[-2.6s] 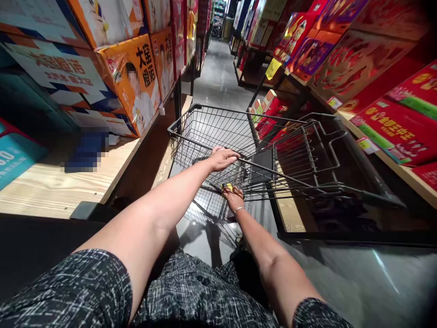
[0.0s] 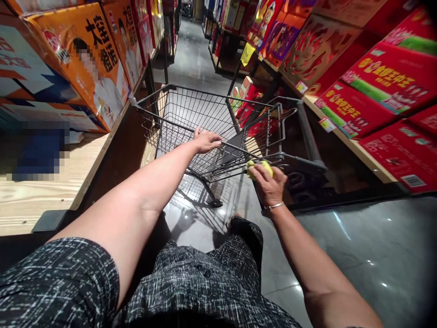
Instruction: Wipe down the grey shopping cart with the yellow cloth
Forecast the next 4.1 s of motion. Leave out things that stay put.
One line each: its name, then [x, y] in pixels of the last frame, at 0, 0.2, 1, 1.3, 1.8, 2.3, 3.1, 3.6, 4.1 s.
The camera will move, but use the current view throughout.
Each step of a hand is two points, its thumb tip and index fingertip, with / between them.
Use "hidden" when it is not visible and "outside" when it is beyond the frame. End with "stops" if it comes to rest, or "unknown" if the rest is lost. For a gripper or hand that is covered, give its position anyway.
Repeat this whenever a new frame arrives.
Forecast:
grey wire shopping cart: [214, 134] [214, 134] [207, 134] [204, 133] [204, 135] [194, 137] [185, 136] [191, 134] [192, 131]
yellow cloth: [260, 169] [297, 169] [246, 152] [292, 158] [279, 168] [234, 173] [214, 129] [267, 118] [244, 139]
left hand: [220, 143]/[222, 143] [217, 141]/[217, 142] [224, 155]/[233, 146] [224, 155]/[229, 147] [225, 155]/[216, 139] [199, 146]/[190, 130] [179, 153]/[170, 127] [171, 148]/[164, 124] [175, 142]/[166, 121]
right hand: [256, 176]/[250, 169] [301, 176]/[297, 167] [252, 153]/[246, 153] [293, 163]/[284, 158] [284, 177]/[277, 170] [238, 183]/[233, 180] [219, 143]/[214, 142] [261, 128]/[265, 121] [244, 137]/[246, 140]

